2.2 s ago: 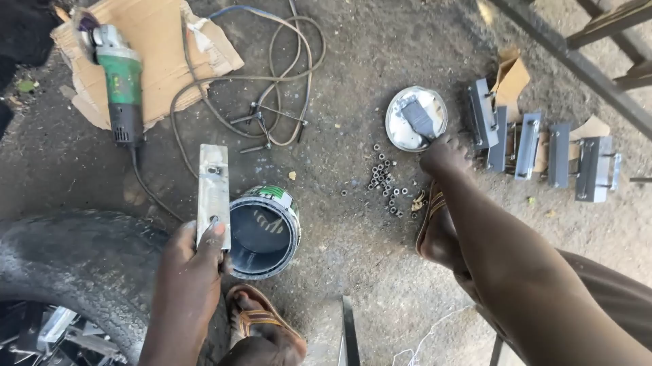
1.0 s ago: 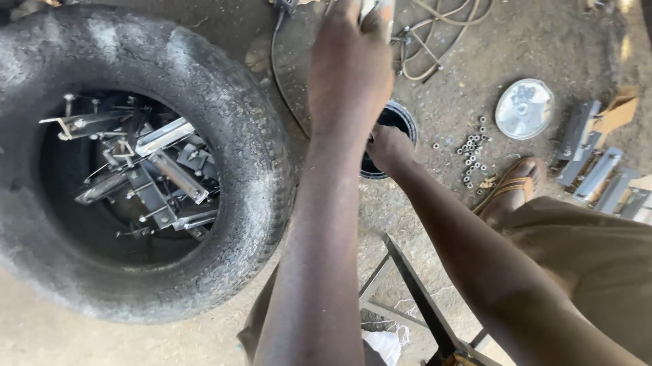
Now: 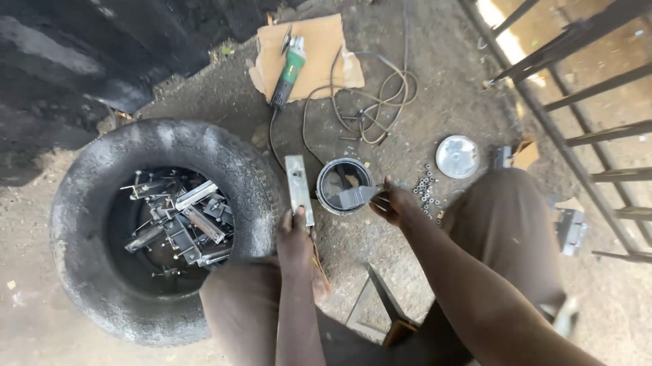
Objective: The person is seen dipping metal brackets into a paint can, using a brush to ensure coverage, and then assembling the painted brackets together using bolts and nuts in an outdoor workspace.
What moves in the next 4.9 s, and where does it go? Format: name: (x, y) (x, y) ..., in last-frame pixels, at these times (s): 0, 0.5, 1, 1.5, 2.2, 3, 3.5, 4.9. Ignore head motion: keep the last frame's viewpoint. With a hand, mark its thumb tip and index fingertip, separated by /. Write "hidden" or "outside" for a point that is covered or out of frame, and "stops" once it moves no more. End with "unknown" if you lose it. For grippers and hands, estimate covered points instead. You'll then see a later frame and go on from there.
metal angle bracket with holes: (298, 190) (318, 237) (376, 287) (364, 191) (395, 202) (359, 201) (360, 209) (377, 194)
grey paint-covered paintbrush: (371, 193) (406, 201) (424, 201) (440, 199) (525, 162) (446, 189) (448, 182) (494, 163)
left hand: (299, 209)/(301, 211) (322, 258)/(315, 247) (348, 309)/(348, 295) (336, 210)/(321, 183) (368, 224)/(356, 199) (335, 208)/(324, 184) (348, 221)/(331, 189) (337, 214)/(321, 183)
right hand: (388, 176)/(379, 186) (414, 195)/(409, 193) (436, 195)/(423, 200) (450, 192)/(437, 199) (522, 157)/(523, 159) (450, 185)/(448, 181) (450, 177)/(448, 168) (494, 161)/(495, 148)

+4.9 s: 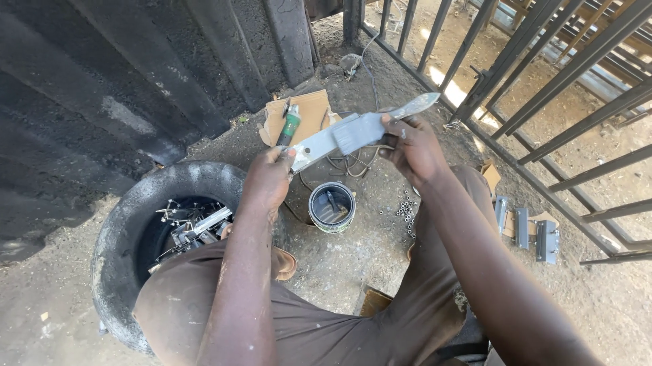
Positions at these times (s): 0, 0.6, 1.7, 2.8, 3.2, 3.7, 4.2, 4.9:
metal angle bracket with holes: (319, 146) (324, 142) (320, 141) (335, 132) (336, 134) (332, 123) (338, 114) (338, 109)
grey paint-covered paintbrush: (382, 122) (409, 118) (385, 113) (419, 97) (427, 89) (386, 116) (375, 127) (380, 124)
left hand: (292, 150)/(288, 147) (293, 150)/(289, 147) (291, 145)/(291, 144) (300, 148)/(295, 158) (299, 149)/(291, 159) (296, 142)/(291, 153) (304, 132)/(298, 146) (304, 132)/(298, 145)
right hand: (378, 118)/(383, 115) (407, 114)/(414, 116) (383, 110)/(384, 109) (414, 92)/(411, 90) (425, 86)/(427, 83) (387, 114)/(385, 105) (377, 126)/(374, 111) (379, 125)/(375, 115)

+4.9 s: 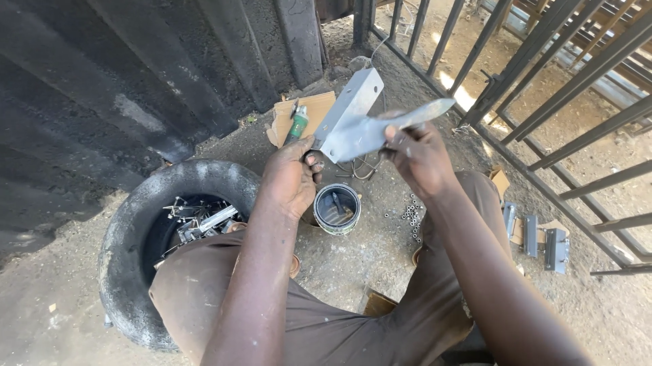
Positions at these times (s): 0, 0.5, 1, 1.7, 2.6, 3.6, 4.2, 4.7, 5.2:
metal angle bracket with holes: (346, 112) (338, 115) (342, 118) (352, 129) (347, 156) (333, 176) (327, 174) (282, 125) (256, 150)
grey paint-covered paintbrush: (388, 127) (396, 129) (388, 123) (445, 86) (463, 114) (353, 163) (348, 177) (354, 189) (333, 211)
left hand: (312, 134)/(306, 146) (304, 134)/(301, 146) (309, 134)/(303, 143) (319, 143)/(319, 146) (316, 161)/(316, 168) (324, 160)/(334, 184) (319, 177)/(321, 191) (264, 121)/(259, 142) (242, 154)/(225, 170)
right hand: (387, 128)/(384, 118) (395, 128)/(396, 116) (390, 120)/(391, 111) (441, 80)/(441, 75) (460, 105)/(460, 107) (347, 169)/(350, 167) (355, 182)/(350, 173) (353, 187)/(355, 189) (329, 214)/(333, 213)

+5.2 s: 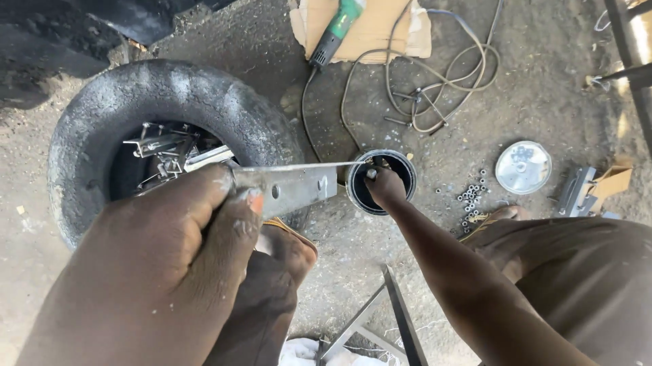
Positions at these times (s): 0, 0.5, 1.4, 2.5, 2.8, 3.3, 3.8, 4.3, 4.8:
metal angle bracket with holes: (285, 187) (323, 169) (460, 313) (509, 301) (485, 262) (489, 289) (512, 321) (473, 268) (419, 256)
grey paint-covered paintbrush: (372, 173) (405, 176) (625, 239) outside outside outside (608, 278) outside outside
left hand: (250, 198)/(203, 257) (260, 192)/(269, 204) (389, 365)/(407, 296) (384, 348)/(406, 286) (361, 335)/(367, 252) (358, 335)/(390, 303) (399, 346)/(427, 334) (378, 292)/(397, 272) (374, 277)/(367, 268)
right hand: (366, 178)/(370, 174) (412, 174)/(411, 182) outside/(636, 236) outside outside outside outside/(618, 235) outside outside

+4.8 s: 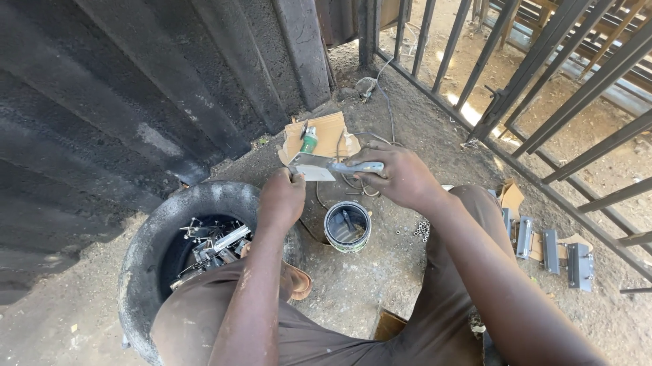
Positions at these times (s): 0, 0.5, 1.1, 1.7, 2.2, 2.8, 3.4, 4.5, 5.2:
metal angle bracket with holes: (313, 168) (314, 166) (312, 157) (309, 156) (307, 143) (303, 140) (304, 142) (307, 146) (299, 152)
grey paint-covered paintbrush: (354, 168) (329, 136) (361, 135) (326, 138) (348, 125) (396, 111) (388, 120) (394, 117) (341, 145)
left hand: (296, 173)/(300, 185) (297, 174)/(302, 181) (285, 165)/(286, 166) (288, 163)/(294, 164) (278, 161)/(287, 162) (268, 162)/(281, 162) (272, 159)/(280, 166) (272, 163)/(279, 162) (271, 160)/(276, 158)
right hand: (355, 176)/(348, 165) (330, 143)/(329, 126) (358, 141)/(362, 129) (329, 143)/(334, 128) (347, 130)/(354, 115) (398, 114)/(406, 105) (390, 128)/(396, 117) (394, 129)/(396, 115) (345, 152)/(337, 137)

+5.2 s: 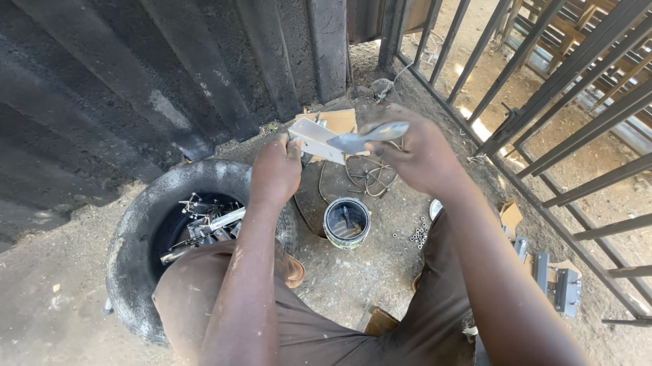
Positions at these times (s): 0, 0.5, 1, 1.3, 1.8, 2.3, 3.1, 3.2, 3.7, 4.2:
metal angle bracket with holes: (318, 140) (325, 152) (325, 152) (323, 144) (320, 133) (325, 130) (324, 133) (323, 133) (331, 139) (333, 149)
grey paint-covered paintbrush: (366, 137) (326, 118) (346, 127) (398, 114) (424, 130) (397, 138) (386, 142) (415, 152) (395, 149) (381, 118)
left hand: (290, 144)/(293, 144) (300, 151)/(300, 158) (295, 146)/(297, 153) (295, 146)/(297, 150) (277, 143)/(291, 153) (283, 137)/(294, 150) (287, 140)/(286, 137) (283, 139)/(283, 133) (292, 143)/(291, 141) (298, 148)/(305, 152)
right hand: (369, 145)/(363, 129) (329, 124)/(320, 109) (348, 131)/(351, 117) (400, 114)/(403, 104) (428, 128)/(428, 123) (404, 131)/(403, 127) (393, 139)/(393, 133) (420, 149)/(421, 145) (399, 149)/(401, 141) (387, 116)/(386, 109)

